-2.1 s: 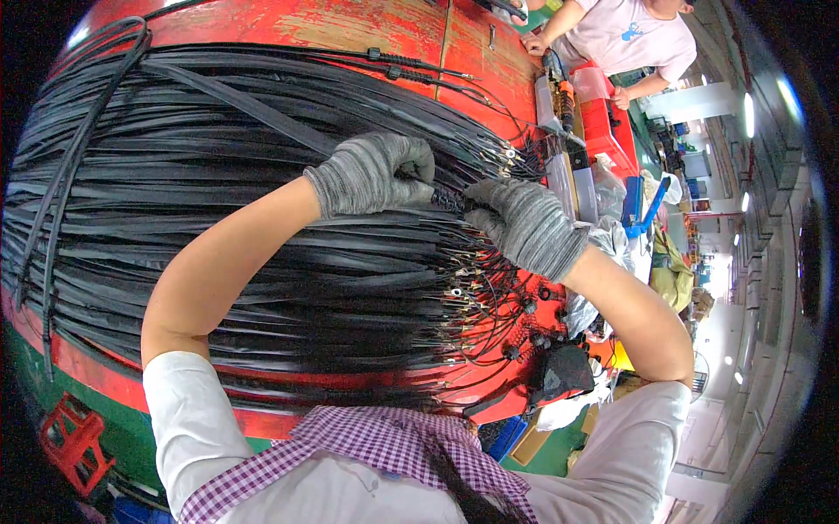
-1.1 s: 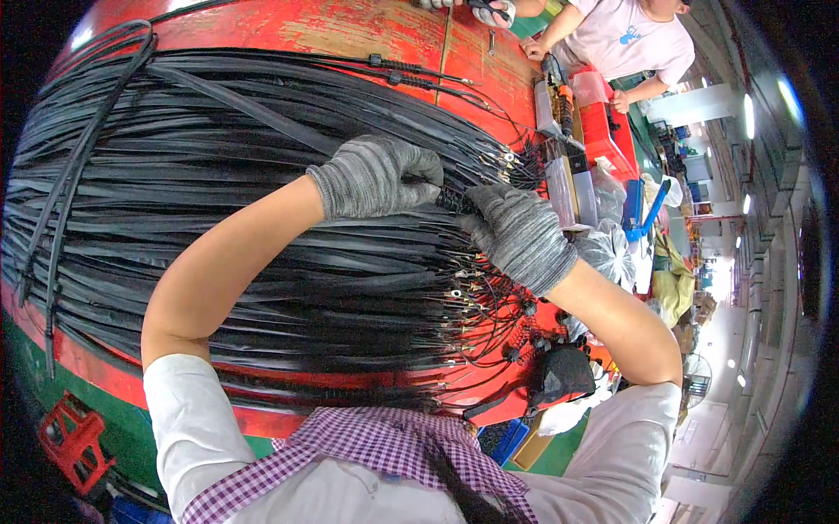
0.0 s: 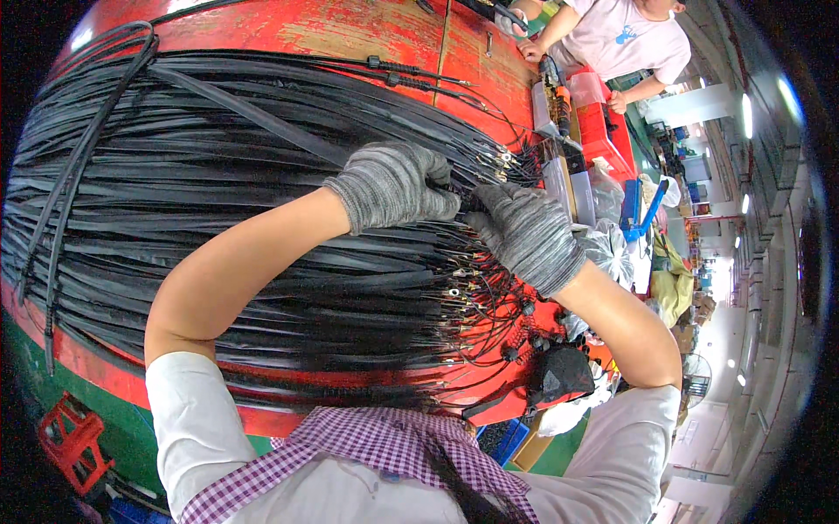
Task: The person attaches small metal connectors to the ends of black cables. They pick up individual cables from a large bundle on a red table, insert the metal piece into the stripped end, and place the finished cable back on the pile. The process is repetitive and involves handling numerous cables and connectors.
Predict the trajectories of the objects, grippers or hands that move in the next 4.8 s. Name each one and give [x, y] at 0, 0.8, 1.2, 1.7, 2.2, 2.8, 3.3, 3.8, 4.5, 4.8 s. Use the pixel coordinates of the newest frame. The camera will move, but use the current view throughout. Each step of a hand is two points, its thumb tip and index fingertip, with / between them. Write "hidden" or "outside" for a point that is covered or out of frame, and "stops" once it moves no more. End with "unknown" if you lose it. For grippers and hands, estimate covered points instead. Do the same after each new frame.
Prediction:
black sleeved cable with metal ends: [275, 124] [259, 125] [257, 126] [264, 127] [247, 135] [257, 120] [242, 132] [239, 131] [240, 117] [270, 112]
black spiral strain-relief gland: [465, 199] [441, 203] [448, 195] [452, 192] [438, 205] [418, 198] [405, 201] [396, 202] [402, 185] [411, 178]
left hand: [448, 206]/[432, 186] [416, 206]/[416, 190] [425, 206]/[420, 184] [437, 202]/[422, 188] [414, 209]/[415, 188] [373, 191]/[404, 164] [382, 204]/[383, 189] [338, 191]/[359, 174] [359, 171]/[385, 145] [426, 185]/[453, 141]
right hand: [475, 218]/[484, 196] [453, 228]/[461, 202] [463, 219]/[471, 194] [461, 216]/[471, 192] [434, 226]/[451, 206] [413, 192]/[417, 229] [406, 222]/[429, 206] [389, 196]/[403, 231] [442, 211]/[425, 187] [472, 185]/[480, 174]

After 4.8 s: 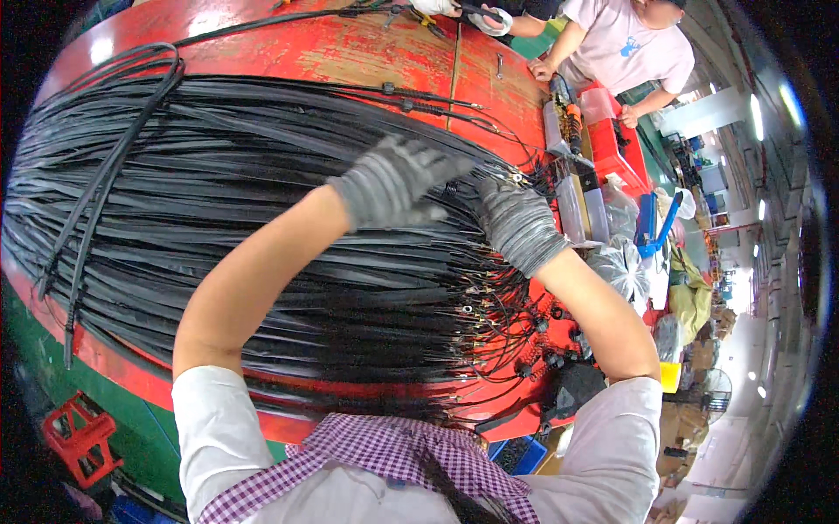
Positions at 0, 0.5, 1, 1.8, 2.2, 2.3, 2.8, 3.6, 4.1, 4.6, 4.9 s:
black sleeved cable with metal ends: [288, 138] [307, 143] [347, 157] [364, 154] [345, 153] [315, 152] [334, 144] [341, 196] [340, 190] [337, 190] [333, 194]
black spiral strain-relief gland: [421, 199] [435, 187] [428, 182] [415, 173] hidden hidden hidden [382, 212] [398, 211] [392, 208] [384, 210]
left hand: [435, 205]/[458, 162] [433, 195]/[437, 167] [470, 212]/[473, 193] [501, 213]/[504, 199] [506, 203]/[512, 195] [496, 203]/[497, 197] [492, 211]/[492, 202] [497, 245]/[499, 235] [505, 238]/[502, 231] [501, 234]/[499, 224] [501, 234]/[496, 222]
right hand: [478, 204]/[487, 193] [466, 198]/[464, 191] [537, 250]/[540, 230] [547, 247]/[552, 238] [548, 247]/[553, 240] [548, 246]/[553, 239] [547, 252]/[556, 244] [539, 265]/[542, 250] [538, 278]/[539, 251] [587, 275]/[540, 253] [592, 276]/[541, 251]

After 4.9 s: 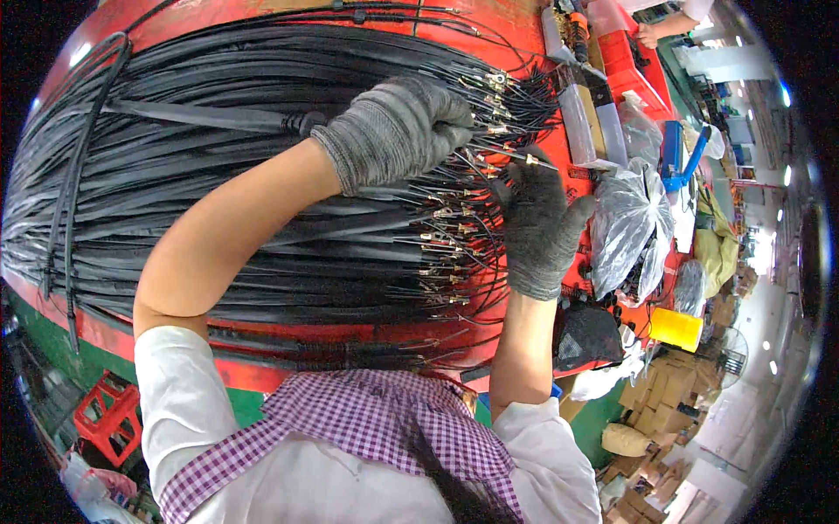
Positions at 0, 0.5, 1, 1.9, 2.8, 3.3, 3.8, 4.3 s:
left hand: [461, 136]/[459, 124] [457, 134]/[459, 123] [464, 129]/[482, 117] [455, 132]/[482, 121] [448, 139]/[472, 132] [449, 137]/[475, 130] [447, 140]/[470, 133] [453, 140]/[478, 132]
right hand: [598, 197]/[528, 162] [590, 194]/[524, 163] [579, 186]/[521, 159] [504, 177]/[516, 160] [522, 167]/[511, 168] [532, 170]/[511, 163] [531, 170]/[505, 167] [531, 171]/[507, 170]

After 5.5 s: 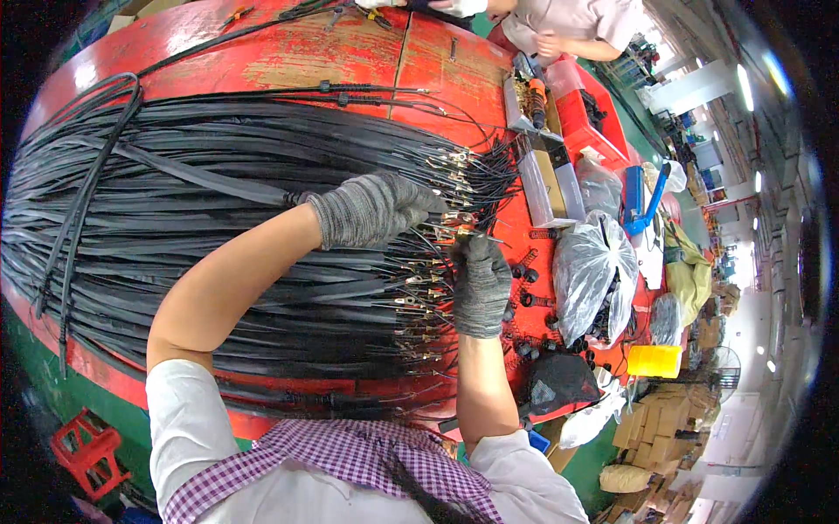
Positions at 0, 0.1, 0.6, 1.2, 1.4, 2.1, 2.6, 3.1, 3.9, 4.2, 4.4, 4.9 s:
black sleeved cable with metal ends: [243, 189] [244, 192] [224, 177] [223, 168] [221, 169] [217, 182] [210, 189] [219, 174] [214, 181] [218, 178] [210, 181] [216, 184]
black spiral strain-relief gland: [296, 198] [300, 200] [293, 187] [301, 181] [301, 179] [282, 194] [286, 188] [290, 180] [288, 182] stops
left hand: [417, 219]/[438, 210] [418, 213]/[437, 199] [430, 174]/[442, 162] [418, 161]/[430, 143] [419, 159]/[430, 139] [415, 176]/[437, 157] [401, 189]/[434, 169] [436, 172]/[457, 154] [427, 191]/[459, 159] [429, 200]/[455, 150] [426, 182]/[450, 151] [429, 181]/[449, 153]
right hand: [475, 242]/[462, 239] [455, 240]/[446, 232] [443, 201]/[420, 199] [416, 194]/[409, 213] [418, 194]/[411, 209] [425, 190]/[413, 202] [435, 187]/[422, 203] [445, 186]/[427, 181] [444, 192]/[431, 185] [448, 183]/[439, 176] [447, 184]/[433, 179] [454, 190]/[460, 188]

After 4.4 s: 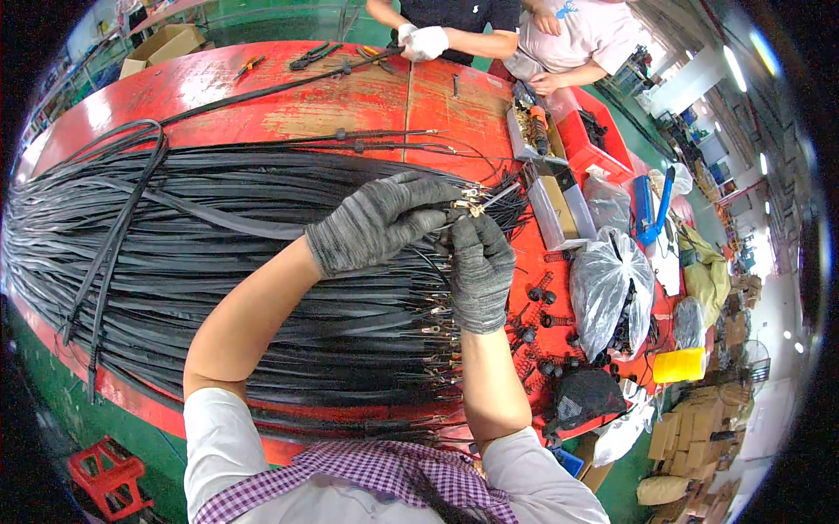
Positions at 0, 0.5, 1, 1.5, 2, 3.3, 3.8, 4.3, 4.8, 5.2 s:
black sleeved cable with metal ends: [256, 227] [260, 229] [259, 225] [261, 225] [257, 237] [263, 239] [260, 245] [253, 248] [258, 246] [268, 231]
black spiral strain-relief gland: [324, 229] [323, 232] [322, 228] [324, 230] [325, 243] [330, 249] [319, 254] [322, 255] [325, 256] [333, 243]
left hand: [443, 222]/[460, 192] [445, 220]/[460, 194] [443, 244]/[452, 198] [458, 217]/[461, 205] [454, 219]/[454, 215] [447, 226]/[451, 218] [452, 235]/[458, 232] [448, 239]/[455, 234] [439, 231]/[446, 223] [449, 225]/[455, 212]
right hand: [461, 222]/[449, 218] [468, 226]/[473, 224] [472, 228]/[474, 225] [471, 232]/[468, 231] [464, 231]/[458, 243] [460, 233]/[454, 248] [465, 236]/[463, 245] [467, 242]/[464, 242] [457, 231]/[455, 241] [454, 241]/[449, 248]

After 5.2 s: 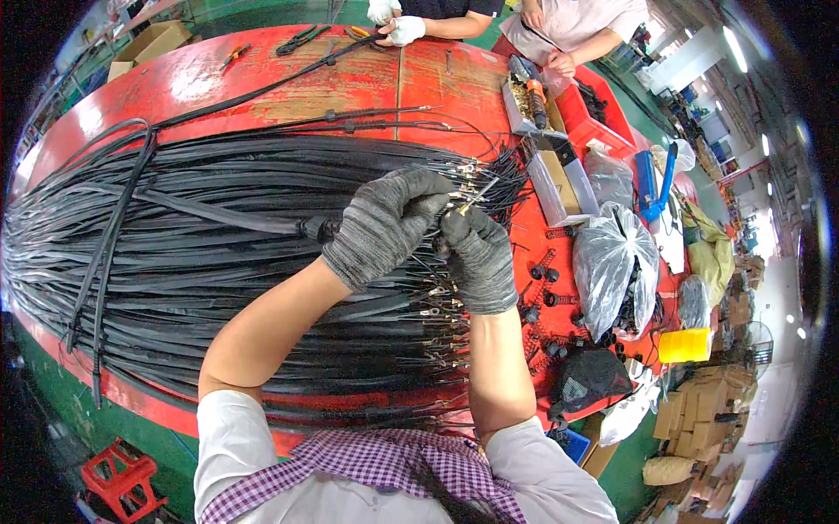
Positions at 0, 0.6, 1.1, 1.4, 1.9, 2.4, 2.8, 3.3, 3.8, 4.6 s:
right hand: [445, 219]/[441, 227] [462, 213]/[446, 223] [446, 209]/[439, 210] [450, 204]/[441, 202] [455, 214]/[438, 205] [478, 218]/[457, 202] [458, 226]/[458, 210] [458, 238]/[459, 211] [471, 231]/[465, 200] [444, 222]/[430, 220]

